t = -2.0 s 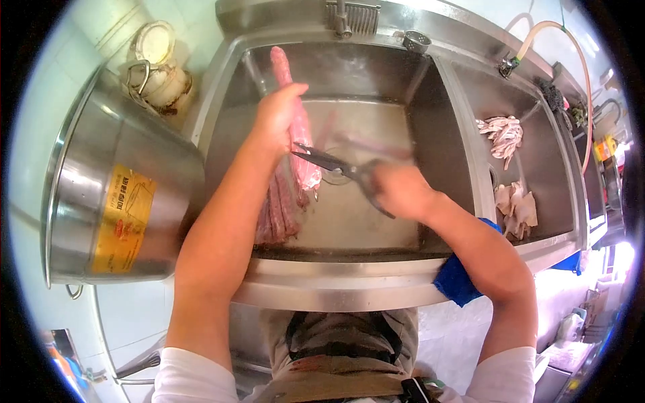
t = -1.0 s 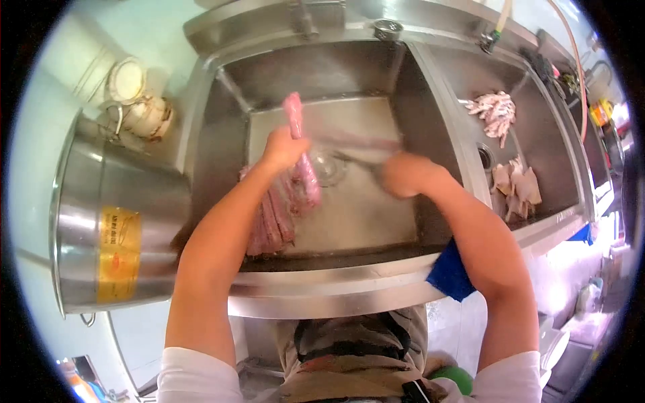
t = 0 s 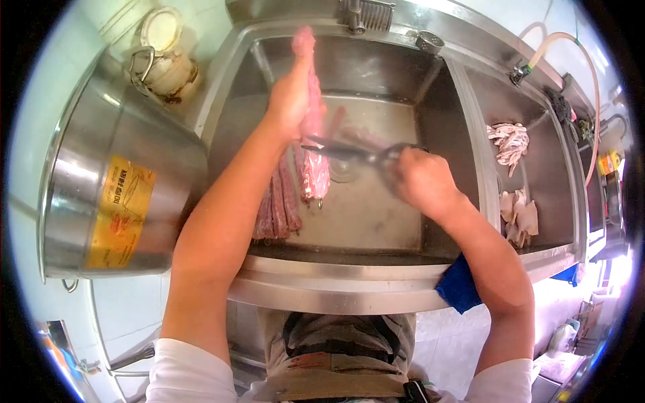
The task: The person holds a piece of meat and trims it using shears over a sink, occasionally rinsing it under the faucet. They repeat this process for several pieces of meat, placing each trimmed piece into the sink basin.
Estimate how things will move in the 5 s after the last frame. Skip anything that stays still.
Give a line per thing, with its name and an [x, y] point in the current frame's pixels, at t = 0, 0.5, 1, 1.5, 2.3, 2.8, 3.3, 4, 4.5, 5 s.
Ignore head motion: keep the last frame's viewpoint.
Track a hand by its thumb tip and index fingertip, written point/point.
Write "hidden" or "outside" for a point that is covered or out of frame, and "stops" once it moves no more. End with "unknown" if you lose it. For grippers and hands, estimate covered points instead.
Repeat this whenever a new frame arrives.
black kitchen shears: [369, 156] [381, 148] [365, 180] [386, 136] [463, 92] [484, 119] [546, 149] [521, 150] [480, 181] [490, 180]
long pink meat piece with metal ring: [311, 115] [312, 114] [303, 115] [310, 128] [350, 117] [385, 83] [507, 192] [486, 201] hidden hidden
long pink meat piece with metal ring: [371, 141] [371, 141] [371, 141] [371, 141] [371, 141] [371, 141] [364, 141] [355, 140] [355, 162] [352, 180]
left hand: [304, 41]/[311, 83] [310, 48]/[316, 77] [310, 64]/[312, 76] [313, 88]/[314, 94] [347, 118]/[347, 94] [386, 52]/[368, 46] [516, 176]/[508, 170] [375, 125]/[371, 124] [370, 164]/[364, 161] [367, 175]/[359, 167]
right hand: [398, 176]/[406, 164] [400, 180]/[404, 171] [397, 193]/[402, 177] [405, 171]/[413, 170] [460, 127]/[461, 137] [499, 148]/[498, 147] [540, 168]/[537, 173] [522, 172]/[522, 172] [471, 185]/[476, 192] [467, 203]/[471, 197]

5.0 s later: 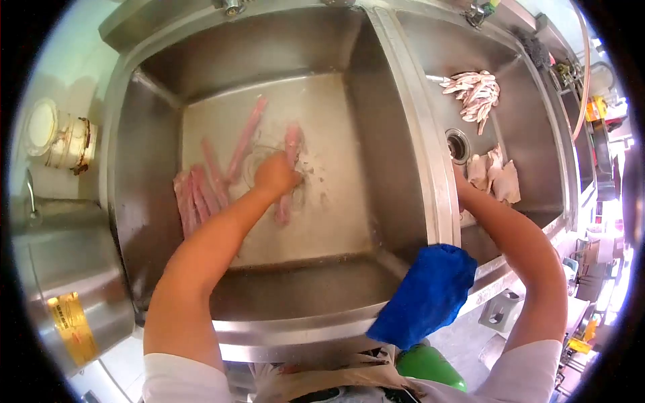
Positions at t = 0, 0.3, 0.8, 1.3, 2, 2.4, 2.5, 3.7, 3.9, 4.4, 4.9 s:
black kitchen shears: [452, 153] [461, 154] [257, 198] [260, 197] [257, 196] [263, 184] [257, 205] [272, 175] [254, 202] stops
long pink meat piece with metal ring: [289, 173] [280, 145] [210, 133] [219, 127] [211, 133] [208, 138] [212, 134] [201, 147] [212, 138] [205, 141] [199, 140]
left hand: [294, 175]/[285, 166] [288, 139]/[283, 137] [141, 133]/[176, 138] [132, 131]/[170, 137] [114, 147]/[161, 144] [100, 151]/[151, 153] [116, 141]/[162, 139] [102, 153]/[136, 138] [126, 143]/[170, 136] [106, 153]/[150, 153] [108, 150]/[148, 157]
right hand: [426, 181]/[432, 171] [459, 162]/[458, 165] [311, 233]/[302, 204] [293, 212]/[300, 202] [288, 215]/[294, 199] [281, 218]/[293, 212] [286, 222]/[293, 204] [298, 214]/[309, 203] [284, 219]/[293, 205] [288, 220]/[296, 207] [289, 230]/[291, 212]

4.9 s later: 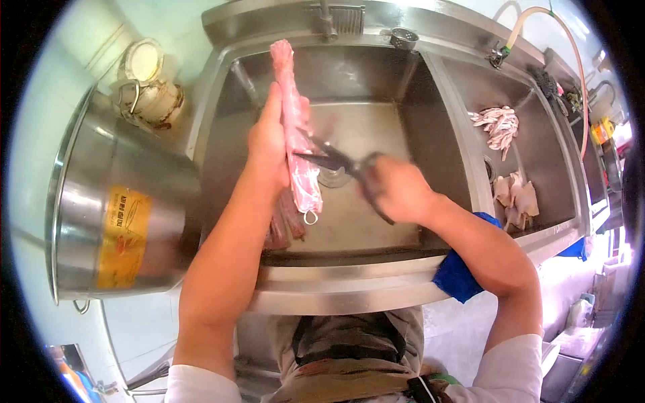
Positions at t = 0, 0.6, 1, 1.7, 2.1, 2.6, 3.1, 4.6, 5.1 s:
black kitchen shears: [352, 166] [369, 149] [345, 177] [346, 178] [354, 174] [345, 183] [348, 191] [349, 163] [365, 141]
long pink meat piece with metal ring: [296, 127] [287, 126] [279, 132] [275, 134] [275, 135] [282, 135] [272, 132] [293, 137] [291, 131]
left hand: [276, 83]/[303, 102] [261, 84]/[293, 98] [256, 81]/[286, 98] [254, 79]/[279, 101] [258, 75]/[281, 98] [270, 73]/[289, 107] [252, 81]/[279, 100] [259, 86]/[301, 91] [265, 83]/[307, 93]
right hand: [378, 190]/[380, 177] [365, 183]/[373, 184] [365, 187]/[362, 173] [368, 201]/[374, 184] [371, 195]/[379, 191] [373, 190]/[377, 188] [370, 200]/[377, 191] [373, 185]/[378, 176] [365, 174]/[381, 175]

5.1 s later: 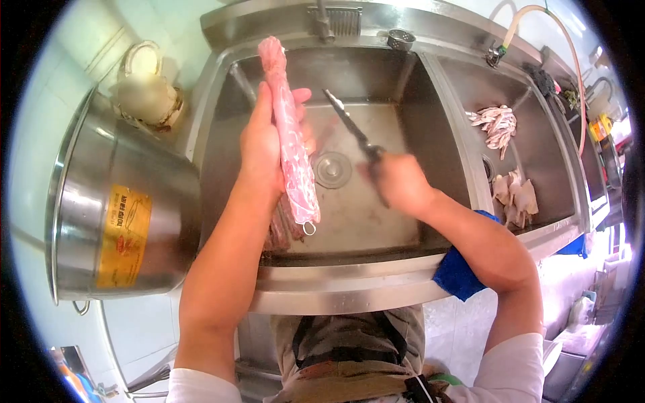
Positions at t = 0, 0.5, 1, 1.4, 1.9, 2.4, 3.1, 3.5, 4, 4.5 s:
black kitchen shears: [363, 141] [357, 155] [354, 150] [361, 137] [350, 169] [347, 176] [347, 172] [349, 165] [347, 164] [358, 143]
long pink meat piece with metal ring: [289, 131] [298, 132] [307, 133] [299, 147] [279, 137] [282, 141] [291, 149] [293, 146] [300, 152] [300, 150]
left hand: [263, 84]/[305, 94] [276, 85]/[311, 91] [287, 86]/[317, 92] [282, 91]/[306, 113] [250, 89]/[276, 102] [253, 89]/[280, 103] [263, 91]/[288, 107] [265, 90]/[291, 107] [276, 92]/[312, 104] [280, 90]/[318, 102]
right hand: [364, 174]/[379, 174] [377, 172]/[385, 165] [372, 170]/[381, 164] [365, 171]/[375, 169] [378, 188]/[372, 170] [366, 193]/[372, 189] [367, 189]/[375, 182] [366, 182]/[377, 173] [367, 185]/[372, 169] [368, 176]/[377, 171]

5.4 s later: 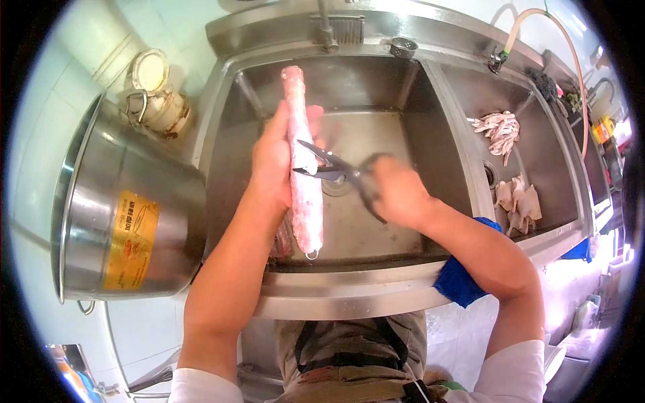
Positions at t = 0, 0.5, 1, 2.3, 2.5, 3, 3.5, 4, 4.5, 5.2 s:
black kitchen shears: [353, 172] [349, 181] [362, 162] [350, 178] [349, 181] [365, 155] [373, 139] [381, 136] [367, 151] [386, 210]
long pink meat piece with metal ring: [302, 159] [299, 160] [298, 156] [296, 163] [288, 160] [288, 158] [327, 132] [343, 131] [332, 145] [327, 177]
left hand: [285, 102]/[314, 113] [279, 100]/[307, 108] [273, 98]/[295, 111] [277, 90]/[292, 119] [270, 89]/[284, 107] [260, 92]/[283, 115] [335, 151]/[334, 146] [348, 162]/[351, 139] [334, 181]/[343, 154] [322, 191]/[318, 178]
right hand: [371, 190]/[380, 176] [367, 196]/[374, 185] [363, 193]/[372, 188] [370, 194]/[379, 188] [363, 201]/[371, 195] [359, 186]/[376, 191] [393, 174]/[400, 160] [398, 164]/[405, 160] [385, 171]/[391, 164] [405, 221]/[405, 220]

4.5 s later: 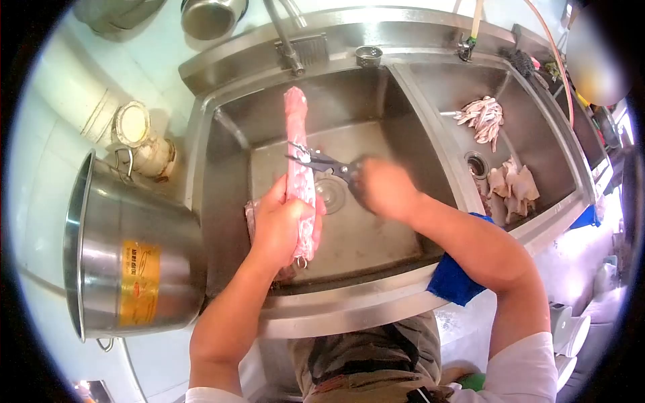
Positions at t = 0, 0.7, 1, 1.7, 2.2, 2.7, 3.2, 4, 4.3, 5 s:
black kitchen shears: [343, 169] [376, 220] [364, 215] [348, 148] [359, 151] [353, 149] [352, 151] [356, 151] [346, 154] [339, 166]
long pink meat piece with metal ring: [300, 173] [316, 197] [302, 180] [297, 199] [301, 201] [302, 196] [299, 193] [293, 203] [294, 204] [285, 207]
left hand: [307, 207]/[313, 179] [312, 212]/[307, 200] [300, 188]/[305, 189] [310, 200]/[307, 202] [315, 203]/[312, 205] [314, 207]/[310, 200] [308, 204]/[303, 195] [293, 202]/[306, 201] [295, 202]/[306, 199] [273, 194]/[303, 203]
right hand: [363, 186]/[368, 177] [396, 229]/[397, 227] [391, 223]/[395, 224] [370, 172]/[382, 156] [373, 173]/[381, 167] [377, 171]/[386, 157] [375, 177]/[382, 167] [373, 176]/[378, 161] [373, 169]/[381, 159] [363, 183]/[371, 165]

